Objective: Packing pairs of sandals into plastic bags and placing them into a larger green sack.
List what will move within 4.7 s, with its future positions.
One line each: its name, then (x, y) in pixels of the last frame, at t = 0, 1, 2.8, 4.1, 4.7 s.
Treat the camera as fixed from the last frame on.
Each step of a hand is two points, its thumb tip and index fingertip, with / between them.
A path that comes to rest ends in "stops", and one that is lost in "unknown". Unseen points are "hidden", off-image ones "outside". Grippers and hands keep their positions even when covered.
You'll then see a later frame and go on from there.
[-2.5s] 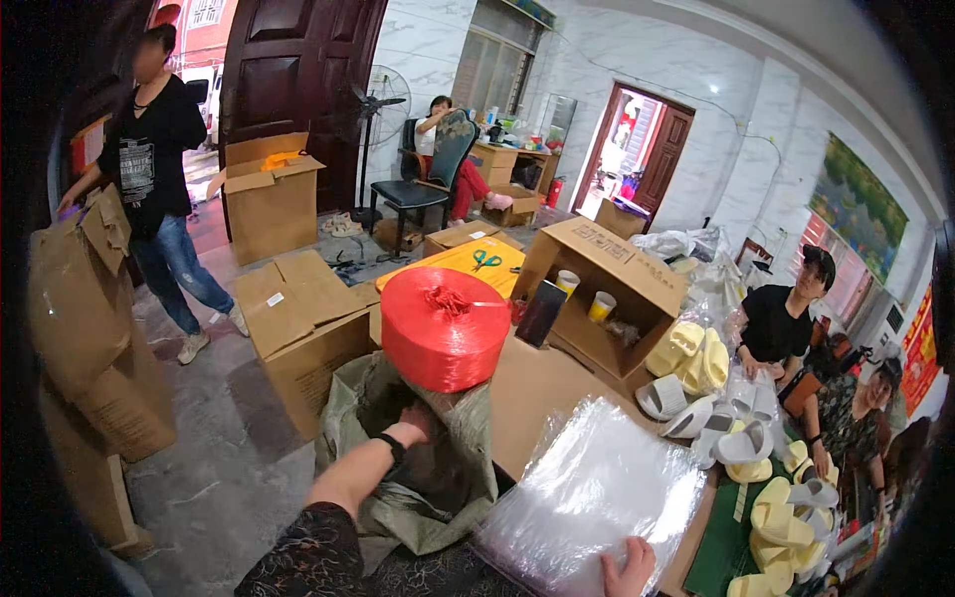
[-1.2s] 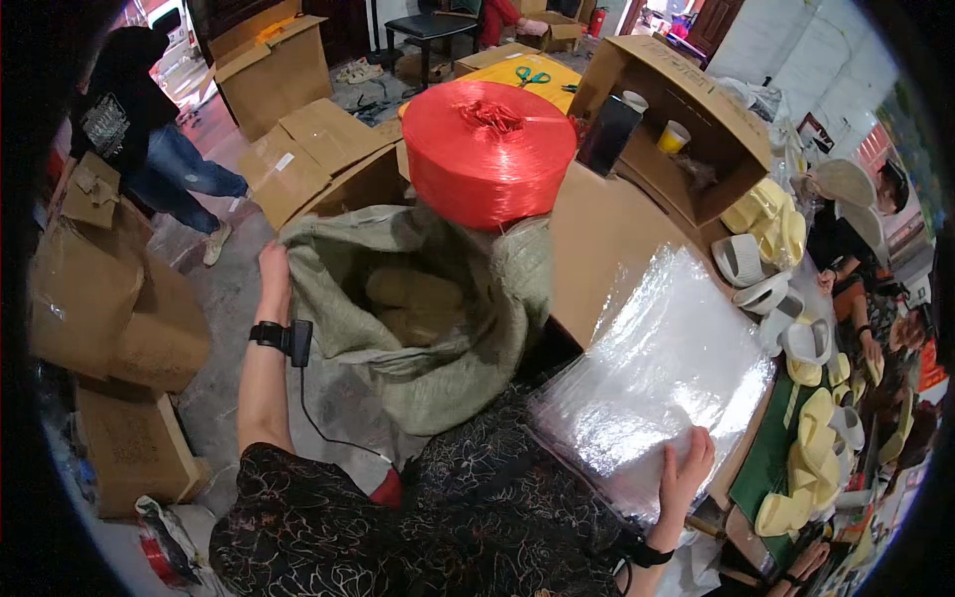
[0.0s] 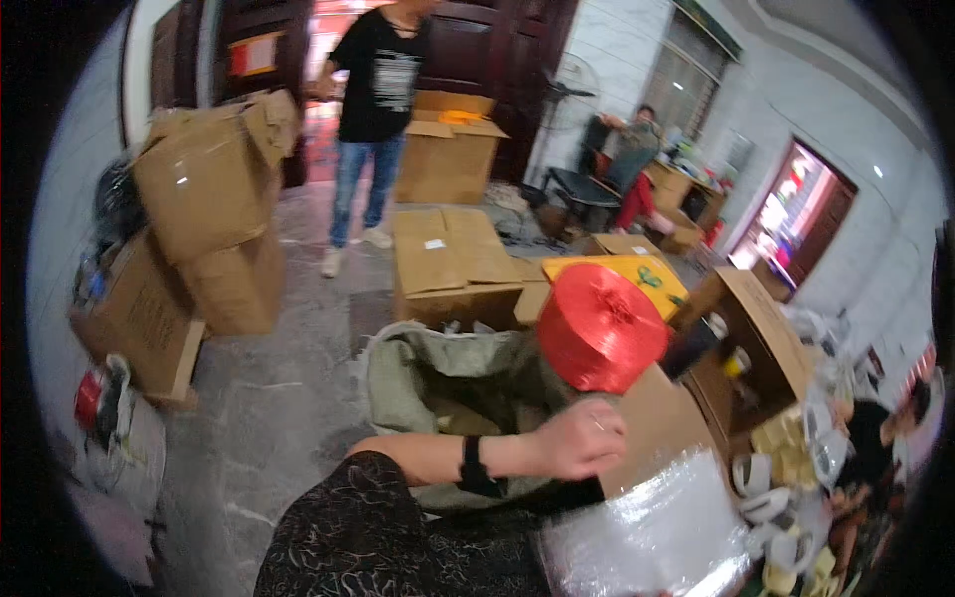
left hand: (603, 453)/(606, 442) (430, 566)/outside (478, 55)/(487, 47) (642, 548)/(669, 526) (639, 554)/(667, 531)
right hand: (637, 595)/(667, 589) (635, 595)/(667, 592) (636, 592)/(665, 587) (665, 576)/(688, 567) (736, 492)/(754, 485)

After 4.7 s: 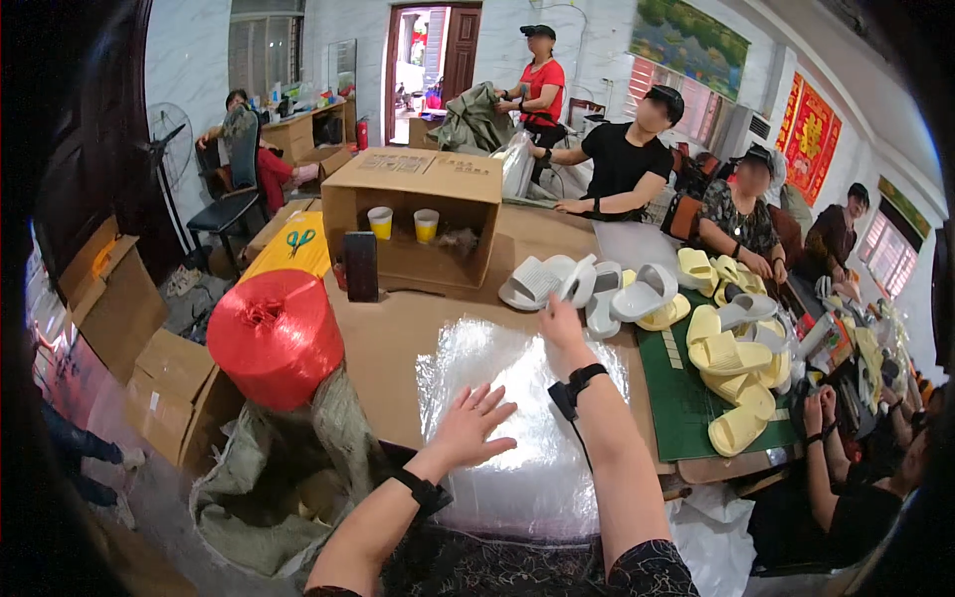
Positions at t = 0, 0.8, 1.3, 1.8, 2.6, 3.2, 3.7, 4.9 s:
light gray sandal: (575, 282) (552, 308) (522, 372) (538, 361) (542, 354) (580, 305) (580, 365) (567, 362)
light gray sandal: (533, 282) (584, 434) (577, 430) (580, 422) (540, 406) (494, 317) (506, 326) (506, 335)
right hand: (539, 313)/(550, 291) (663, 301)/(653, 263) (585, 355)/(600, 331) (589, 370)/(612, 331) (504, 354)/(521, 336) (600, 344)/(592, 311) (596, 385)/(576, 381) (582, 372)/(590, 366)

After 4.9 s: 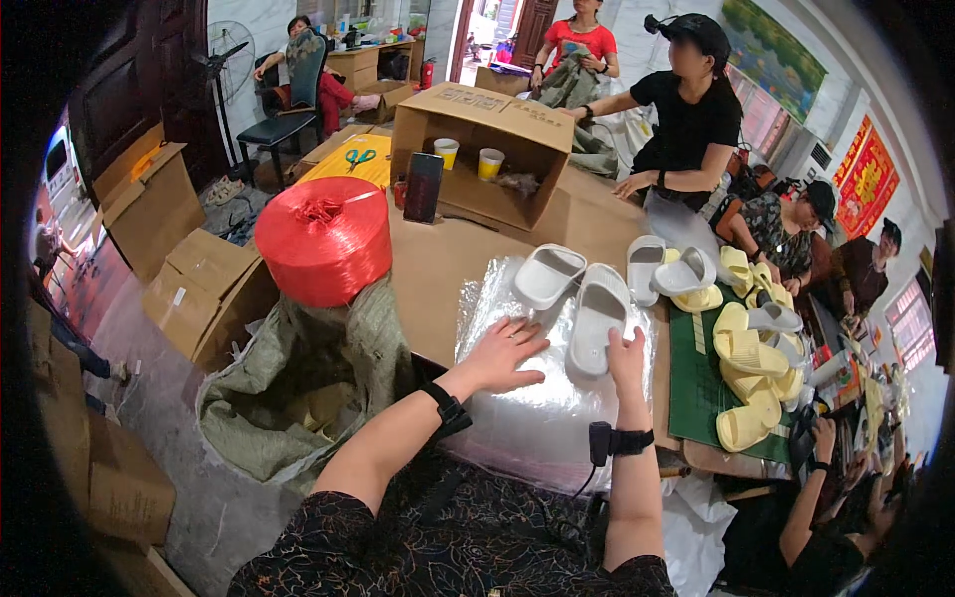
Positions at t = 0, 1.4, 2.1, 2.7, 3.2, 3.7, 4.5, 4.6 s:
light gray sandal: (598, 318) (610, 358) (704, 411) (680, 410) (681, 423) (686, 425) (637, 431) (636, 432)
light gray sandal: (548, 278) (560, 390) (658, 420) (635, 428) (633, 441) (649, 440) (574, 469) (575, 470)
clear plastic bag: (545, 373) (545, 373) (556, 349) (548, 338) (546, 355) (555, 348) stops
left hand: (539, 376)/(543, 340) (544, 377)/(546, 346) (527, 350)/(538, 319) (556, 402)/(564, 358) (552, 426)/(554, 396) (538, 406)/(546, 386) (555, 373)/(559, 366) (556, 374)/(561, 366)
right hand: (612, 330)/(619, 327) (592, 380)/(604, 391) (677, 427)/(669, 440) (652, 436)/(649, 433) (658, 443)/(656, 445) (672, 442)/(664, 439) (606, 471)/(609, 464) (604, 471)/(608, 467)

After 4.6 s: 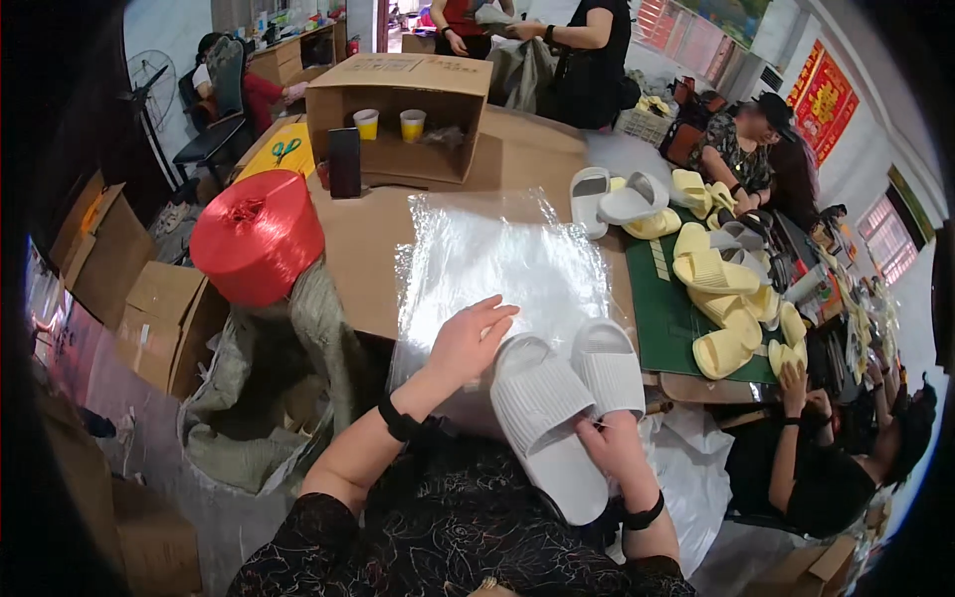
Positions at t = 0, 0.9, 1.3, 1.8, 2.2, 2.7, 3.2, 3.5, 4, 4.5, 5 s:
light gray sandal: (607, 375) (577, 349) (567, 303) (540, 289) (557, 288) (552, 306) (551, 308) (557, 279) (621, 281) (318, 394) (270, 380)
light gray sandal: (546, 424) (520, 402) (500, 319) (469, 300) (493, 286) (488, 295) (488, 295) (491, 276) (528, 286) (268, 329) (251, 390)
clear plastic bag: (500, 293) (508, 306) (512, 295) (506, 299) (517, 308) (511, 313) (511, 316) (507, 291) (555, 298) (294, 358) (277, 402)
left hand: (508, 325)/(514, 315) (518, 359)/(535, 344) (517, 379)/(539, 369) (485, 363)/(506, 353) (464, 369)/(482, 351) (474, 317)/(445, 304) (467, 332)/(460, 313) (466, 318)/(471, 303) (512, 368)/(498, 321) (238, 395)/(244, 359) (259, 393)/(259, 387)
right hand: (579, 421)/(584, 415) (546, 380)/(558, 389) (521, 323)/(531, 333) (499, 311)/(511, 316) (516, 289)/(533, 284) (588, 345)/(596, 343) (552, 352)/(568, 343) (556, 339)/(570, 328) (563, 354)/(570, 339) (545, 378)/(550, 353) (545, 371)/(551, 352)

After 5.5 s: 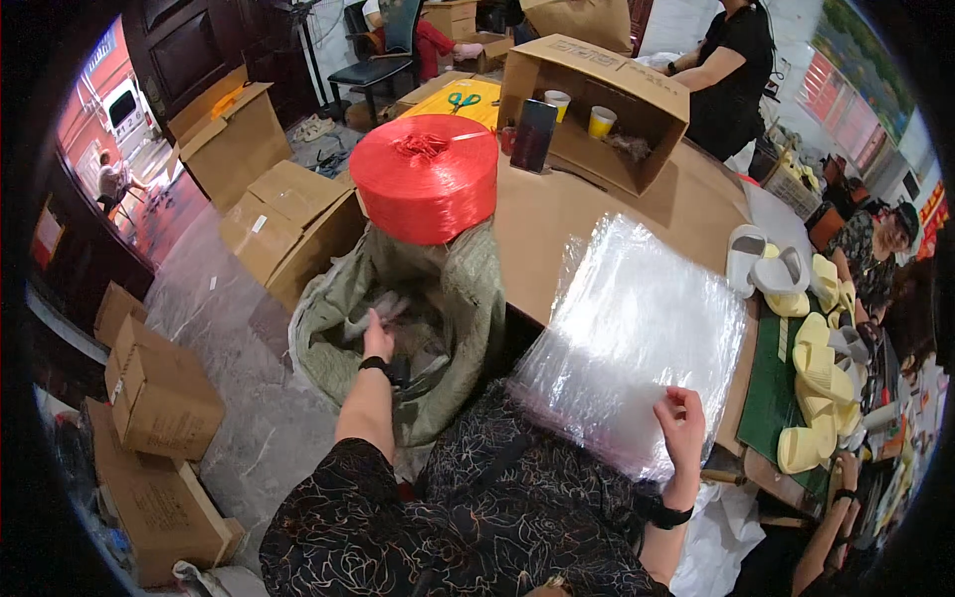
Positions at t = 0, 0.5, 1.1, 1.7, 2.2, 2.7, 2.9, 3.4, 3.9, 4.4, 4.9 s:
pale yellow sandal: (806, 446) (806, 446) (806, 446) (797, 405) (736, 393) (736, 393) (732, 388) (762, 359) (643, 359) (680, 354) (750, 409)
pale yellow sandal: (818, 409) (818, 409) (818, 409) (818, 409) (787, 407) (771, 379) (769, 373) (799, 340) (699, 344) (726, 365) (775, 408)
clear plastic bag: (634, 340) (634, 340) (634, 340) (634, 340) (634, 340) (634, 340) (634, 340) (634, 340) (634, 340) (634, 340) (647, 323)
left hand: (347, 318)/(365, 318) (455, 300)/(441, 304) (622, 364)/(635, 334) (623, 366)/(634, 334) (624, 367)/(636, 334) (627, 368)/(637, 335) (627, 366)/(637, 333) (626, 368)/(637, 335) (620, 361)/(632, 333) (617, 380)/(635, 334) (635, 360)/(647, 325)
right hand: (652, 401)/(664, 385) (640, 401)/(658, 384) (744, 408)/(755, 399) (805, 397)/(798, 415) (768, 403)/(796, 403) (745, 374)/(760, 378) (741, 381)/(752, 377) (784, 368)/(786, 364) (673, 355)/(687, 347) (697, 361)/(701, 366) (756, 419)/(756, 419)

